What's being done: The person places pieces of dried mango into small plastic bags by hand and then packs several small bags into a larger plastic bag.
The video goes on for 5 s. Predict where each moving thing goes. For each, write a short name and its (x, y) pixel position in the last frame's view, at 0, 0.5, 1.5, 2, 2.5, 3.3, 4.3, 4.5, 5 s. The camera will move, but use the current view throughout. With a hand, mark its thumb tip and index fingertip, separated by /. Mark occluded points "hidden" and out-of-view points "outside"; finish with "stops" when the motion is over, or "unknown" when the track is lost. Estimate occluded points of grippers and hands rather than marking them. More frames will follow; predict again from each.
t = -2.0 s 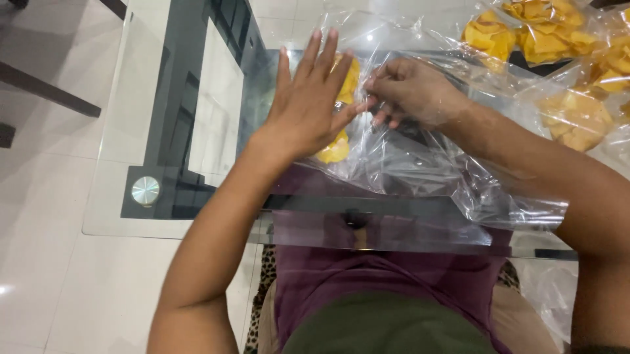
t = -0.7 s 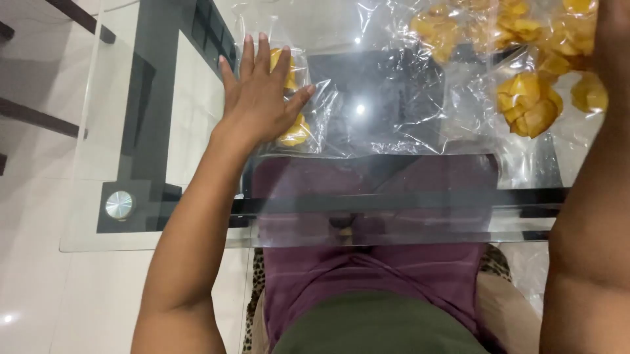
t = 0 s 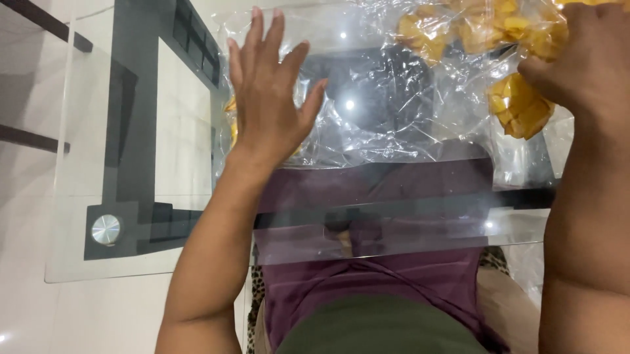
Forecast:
small bag of dried mango: (553, 34) (567, 16) (365, 97) (372, 131) (373, 138) (373, 143) stops
left hand: (324, 79)/(309, 48) (342, 90)/(331, 71) (318, 64)/(324, 64) (362, 92)/(359, 83) (367, 97)/(373, 89) (362, 102)/(369, 81) (341, 101)/(361, 100) (352, 101)/(360, 103) (368, 106)/(361, 98)
right hand: (530, 64)/(567, 11) (547, 35)/outside (425, 85)/(409, 58) (388, 97)/(390, 86) (388, 95)/(394, 83) (397, 91)/(397, 83) (406, 94)/(398, 89) (405, 93)/(396, 92) (395, 103)/(392, 92)

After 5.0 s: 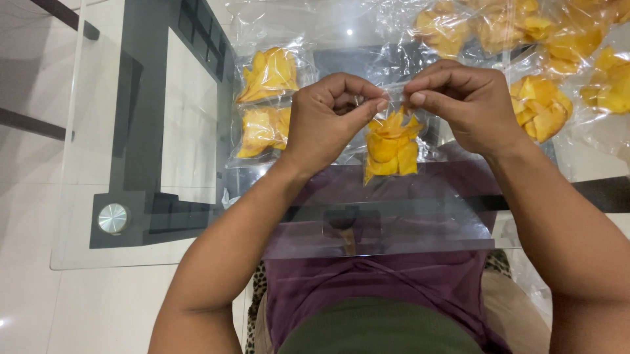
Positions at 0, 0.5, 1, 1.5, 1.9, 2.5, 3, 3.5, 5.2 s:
large clear plastic bag: (366, 79) (366, 79) (366, 79) (366, 79) (366, 79) (366, 79) (366, 79) (366, 79) (379, 80)
small bag of dried mango: (392, 143) (394, 142) (391, 138) (395, 137) (393, 136) (388, 127) (386, 125) (347, 68) (576, 26)
left hand: (386, 102)/(379, 94) (387, 103)/(388, 90) (382, 102)/(386, 87) (376, 106)/(385, 88) (360, 98)/(381, 93) (380, 103)/(378, 71) (382, 100)/(386, 83) (379, 93)/(391, 84) (381, 107)/(378, 90)
right hand: (411, 100)/(410, 89) (411, 98)/(415, 89) (413, 100)/(409, 84) (421, 98)/(417, 78) (421, 97)/(415, 83) (416, 92)/(409, 90) (420, 88)/(415, 92) (421, 81)/(407, 85) (620, 22)/outside

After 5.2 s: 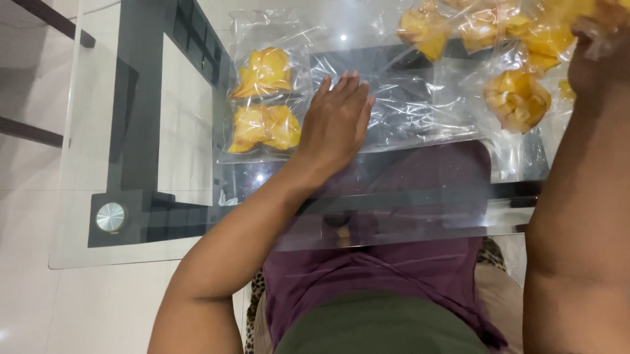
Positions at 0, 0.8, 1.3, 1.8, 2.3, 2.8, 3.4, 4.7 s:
large clear plastic bag: (369, 79) (370, 80) (367, 87) (381, 103) (367, 97) (365, 91) (362, 90) (377, 88)
small bag of dried mango: (266, 129) (266, 129) (249, 131) (244, 133) (247, 130) (285, 139) (284, 139) (279, 134)
small bag of dried mango: (264, 74) (264, 74) (254, 74) (259, 79) (264, 82) (292, 71) (290, 81) (280, 79)
small bag of dried mango: (556, 25) (450, 57) (384, 88) (350, 69) (307, 37) (302, 36) (279, 37) (268, 35)
left hand: (371, 103)/(368, 87) (376, 102)/(377, 77) (394, 116)/(386, 74) (403, 129)/(406, 103) (407, 130)/(411, 102) (309, 74)/(284, 29) (319, 73)/(293, 32) (310, 65)/(289, 29)
right hand: (598, 20)/(607, 12) (502, 23)/(497, 38) (419, 70)/(418, 81) (407, 69)/(404, 75) (362, 38)/(354, 43) (335, 26)/(336, 42) (324, 50)/(323, 27) (520, 36)/(488, 48)

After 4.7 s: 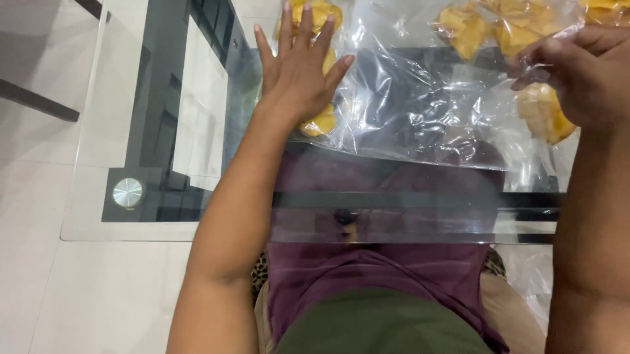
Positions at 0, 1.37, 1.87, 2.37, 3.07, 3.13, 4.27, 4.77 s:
large clear plastic bag: (413, 84) (406, 82) (403, 80) stops
small bag of dried mango: (317, 120) (289, 108) stops
small bag of dried mango: (325, 64) (310, 60) stops
small bag of dried mango: (544, 111) (542, 111) (589, 61) (536, 46) (404, 106) (404, 106) (414, 143) (413, 141)
left hand: (350, 54)/(330, 16) (385, 94)/(358, 45) (380, 95)/(357, 48) (405, 79)/(392, 45) (403, 80)/(404, 63) (405, 83)/(405, 64) (413, 90)/(417, 78) (406, 86)/(412, 68)
right hand: (566, 43)/(529, 54) (535, 109)/(567, 86) (604, 72)/(590, 57) (559, 40)/(599, 30) (407, 116)/(410, 79) (419, 106)/(411, 83) (427, 86)/(428, 70) (439, 82)/(437, 64)

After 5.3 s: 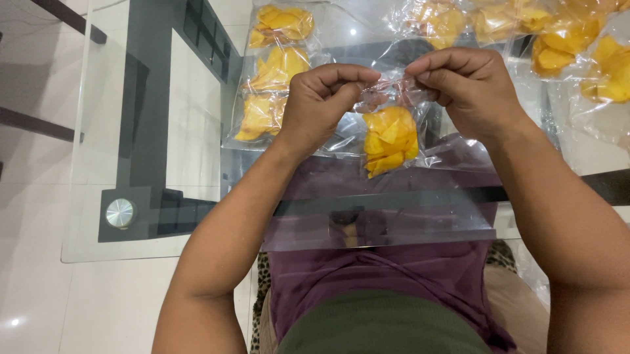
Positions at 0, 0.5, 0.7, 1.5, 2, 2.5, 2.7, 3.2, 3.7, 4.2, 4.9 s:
small bag of dried mango: (391, 138) (390, 143) (390, 140) (395, 141) (394, 134) (392, 132) (392, 131) (393, 127) (390, 120) (389, 112) (351, 51)
left hand: (359, 86)/(375, 77) (382, 91)/(367, 101) (374, 84)/(350, 104) (383, 95)/(384, 81) (371, 89)/(380, 73) (361, 88)/(380, 79) (354, 92)/(379, 82) (372, 90)/(377, 74) (367, 86)/(376, 78) (374, 86)/(371, 71) (377, 84)/(370, 83)
right hand: (420, 74)/(413, 68) (417, 84)/(409, 76) (411, 82)/(409, 75) (404, 88)/(402, 77) (413, 81)/(407, 69) (415, 79)/(407, 69) (420, 80)/(407, 71) (410, 87)/(405, 63) (415, 82)/(406, 71) (414, 76)/(406, 76) (415, 69)/(399, 80)

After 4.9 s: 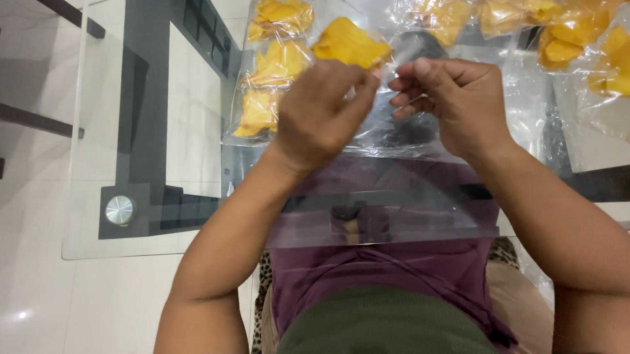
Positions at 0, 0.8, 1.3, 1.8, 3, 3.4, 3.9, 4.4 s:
large clear plastic bag: (374, 72) (380, 73) (380, 69) (383, 69) (375, 78) (375, 78) (379, 83) (383, 82)
small bag of dried mango: (351, 45) (504, 19) (535, 25) (555, 29) (344, 107) (336, 103) (346, 120) (356, 137)
left hand: (378, 80)/(370, 78) (406, 123)/(388, 62) (381, 102)/(377, 92) (383, 95)/(383, 74) (411, 116)/(424, 97) (414, 109)/(420, 97) (382, 91)/(387, 63) (384, 104)/(367, 55)
right hand: (417, 64)/(401, 75) outside unknown

